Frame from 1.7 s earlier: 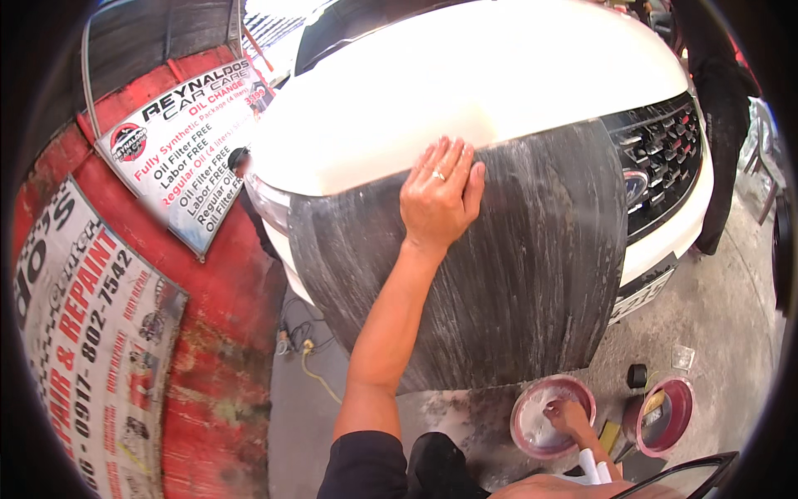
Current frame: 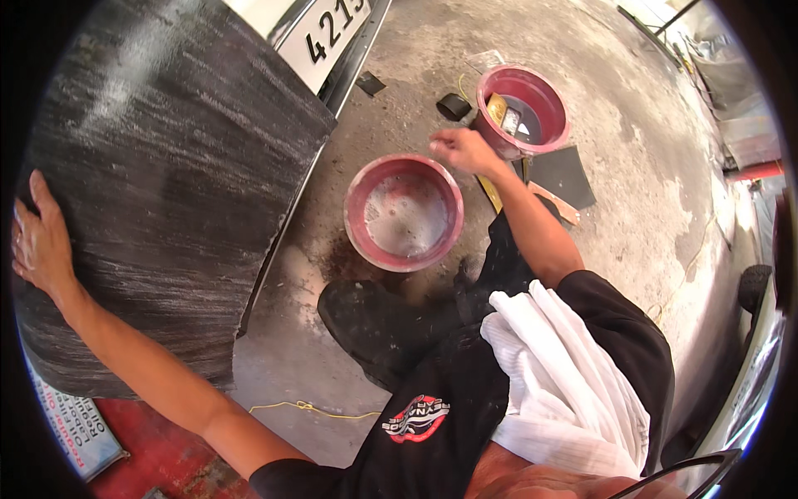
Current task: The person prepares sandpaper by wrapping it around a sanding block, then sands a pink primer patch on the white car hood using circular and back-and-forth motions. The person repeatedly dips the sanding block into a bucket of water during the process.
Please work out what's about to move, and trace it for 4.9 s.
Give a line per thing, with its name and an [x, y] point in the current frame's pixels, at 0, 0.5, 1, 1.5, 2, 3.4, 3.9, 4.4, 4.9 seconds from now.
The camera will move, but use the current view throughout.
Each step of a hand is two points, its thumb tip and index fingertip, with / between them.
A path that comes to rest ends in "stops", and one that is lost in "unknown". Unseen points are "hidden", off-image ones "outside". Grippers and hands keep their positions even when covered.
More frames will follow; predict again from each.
black sandpaper sheet with yellow backing: [560, 177] [560, 177] [560, 177] [560, 177] [564, 182] [559, 193] [590, 173] [475, 155] [420, 140]
pinkish-orange sanding block: [554, 203] [554, 203] [543, 196] [592, 216] [602, 222] stops
right hand: [434, 145]/[432, 134] [569, 181]/[570, 178] [549, 214]/[551, 190] [574, 229]/[589, 210] [569, 218]/[564, 217] [579, 185]/[572, 182] [631, 135]/[623, 130] [523, 141]/[510, 131] [470, 126]/[463, 114]

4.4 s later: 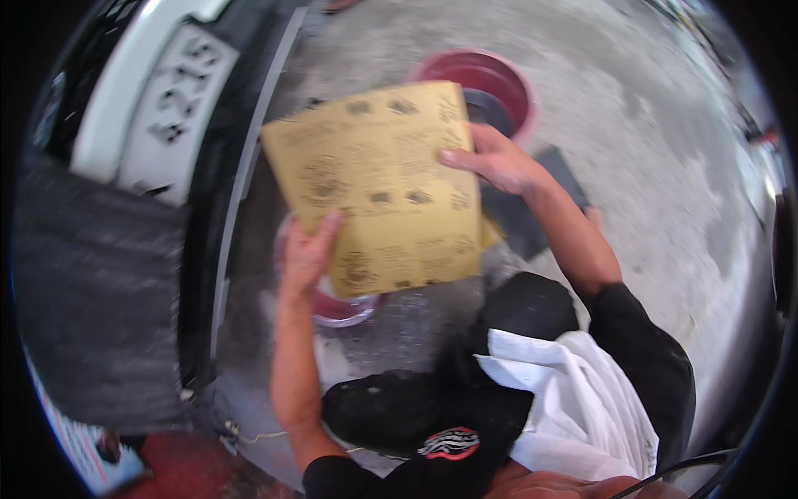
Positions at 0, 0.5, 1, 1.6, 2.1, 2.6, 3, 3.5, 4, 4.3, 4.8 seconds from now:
black sandpaper sheet with yellow backing: [380, 187] [308, 186] [311, 208] [281, 219] [291, 212] [289, 212] [282, 215] [375, 283] [372, 286] [363, 284] [377, 257]
left hand: [329, 210]/[335, 197] [256, 272]/[284, 228] [225, 272]/[264, 223] [264, 245]/[239, 238] [254, 248]/[244, 229] [249, 255]/[245, 233] [254, 253]/[247, 235] [354, 269]/[357, 260] [323, 249]/[325, 237] [316, 243]/[322, 235] [335, 251]/[346, 249]
right hand: [440, 153]/[429, 141] [360, 154]/[355, 138] [357, 237]/[342, 217] [345, 262]/[330, 197] [354, 232]/[337, 201] [351, 228]/[336, 198] [374, 176]/[381, 136] [341, 246]/[340, 232] [348, 252]/[349, 247] [347, 244]/[347, 236] [367, 208]/[366, 207]

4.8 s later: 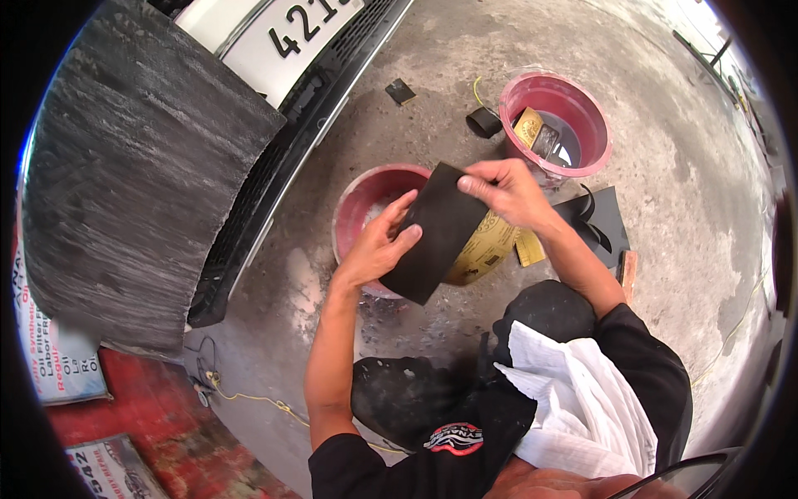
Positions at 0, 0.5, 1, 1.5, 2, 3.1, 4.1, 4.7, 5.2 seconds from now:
black sandpaper sheet with yellow backing: [451, 232] [458, 211] [461, 225] [399, 205] [405, 204] [415, 133] [406, 129] [419, 141] [398, 153]
left hand: [415, 214]/[422, 216] [400, 227]/[404, 228] [453, 250]/[398, 175] [332, 212]/[364, 187] [340, 209]/[366, 191] [395, 190]/[390, 171] [386, 193]/[403, 175] [364, 190]/[360, 170] [355, 186]/[347, 171]
right hand: [461, 181]/[456, 180] [484, 160]/[479, 165] [454, 169]/[456, 178] [453, 181]/[473, 147] [451, 174]/[441, 153] [504, 128]/[501, 114] [464, 152]/[458, 136] [477, 157]/[472, 140] [458, 171]/[450, 153]

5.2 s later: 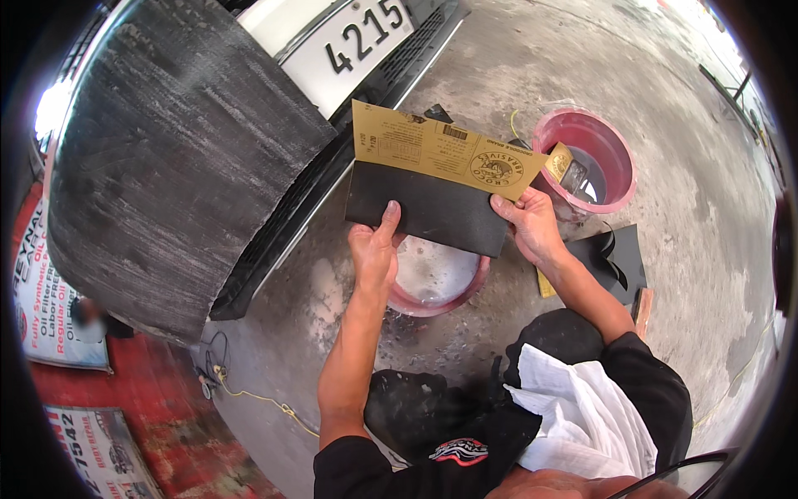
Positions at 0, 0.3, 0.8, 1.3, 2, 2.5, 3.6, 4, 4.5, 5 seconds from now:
black sandpaper sheet with yellow backing: [439, 178] [439, 180] [445, 178] [448, 169] [457, 159] [454, 152] [445, 178] [452, 173] [444, 190] [438, 236]
left hand: [396, 205]/[389, 190] [392, 207]/[393, 192] [359, 202]/[378, 200] [409, 207]/[428, 216] [455, 227]/[463, 241] [470, 234]/[467, 245] [377, 204]/[392, 228] [405, 209]/[406, 236] [375, 212]/[356, 181] [397, 221]/[368, 215]
right hand: [493, 201]/[487, 183] [493, 201]/[489, 185] [498, 198]/[495, 181] [498, 196]/[495, 182] [501, 193]/[498, 180] [495, 196]/[495, 190] [491, 214]/[487, 199] [497, 210]/[495, 195] [496, 223]/[482, 204] [485, 274]/[481, 256]

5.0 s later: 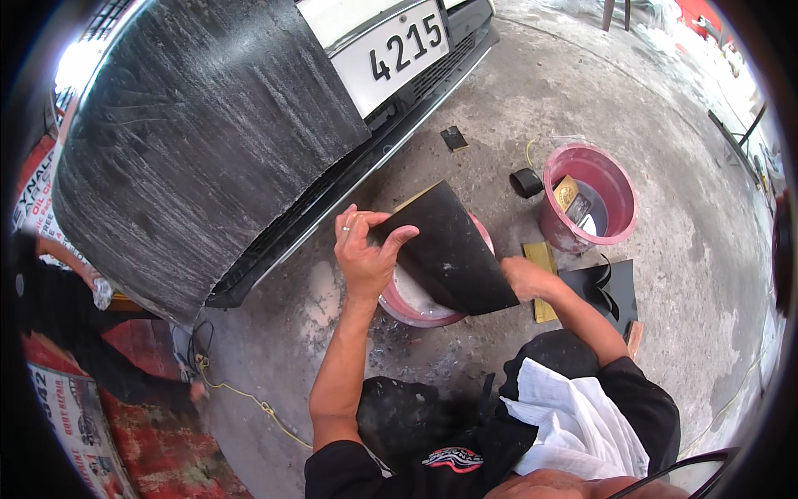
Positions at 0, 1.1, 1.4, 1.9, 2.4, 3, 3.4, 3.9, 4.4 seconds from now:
black sandpaper sheet with yellow backing: [446, 249] [451, 299] [449, 302] [447, 301] [455, 297] [459, 280] [450, 276] [447, 267] [443, 261]
left hand: [413, 229]/[384, 219] [431, 242]/[431, 234] [430, 242]/[427, 236] [428, 228]/[428, 230] [429, 217]/[433, 216] [396, 218]/[401, 237] [391, 211]/[392, 225] [383, 213]/[390, 222] [424, 238]/[424, 233]
right hand: [484, 291]/[482, 275] [440, 236]/[444, 233] [440, 244]/[437, 236] [441, 234]/[436, 226] [466, 224]/[467, 223] [448, 205]/[451, 210] [445, 203]/[453, 203] [453, 193]/[463, 193] [477, 187]/[475, 185]

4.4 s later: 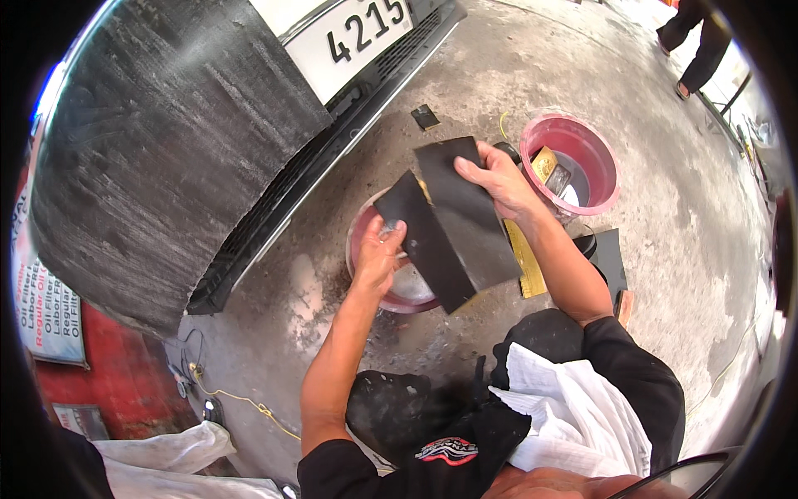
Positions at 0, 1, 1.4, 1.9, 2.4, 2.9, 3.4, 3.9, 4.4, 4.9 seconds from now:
black sandpaper sheet with yellow backing: [424, 242] [365, 219] [323, 236] [414, 229] [456, 265] [438, 284] [442, 285] [441, 294] [434, 271] [420, 267]
torn sandpaper strip with yellow backing: [471, 212] [442, 200] [542, 158] [552, 261] [541, 258] stops
left hand: [403, 220]/[403, 215] [324, 210]/[328, 213] [283, 231]/[291, 233] [380, 211]/[387, 213] [408, 227]/[404, 205] [402, 225]/[400, 211] [414, 231]/[412, 222] [415, 217]/[411, 215] [387, 205]/[399, 202] [371, 210]/[369, 205]
right hand: [454, 163]/[452, 161] [454, 161]/[468, 175] [552, 137]/[556, 153] [519, 232]/[525, 211] [431, 203]/[432, 200] [437, 205]/[429, 181] [426, 231]/[422, 222] [427, 207]/[428, 204] [445, 184]/[456, 187] [425, 177]/[426, 183]

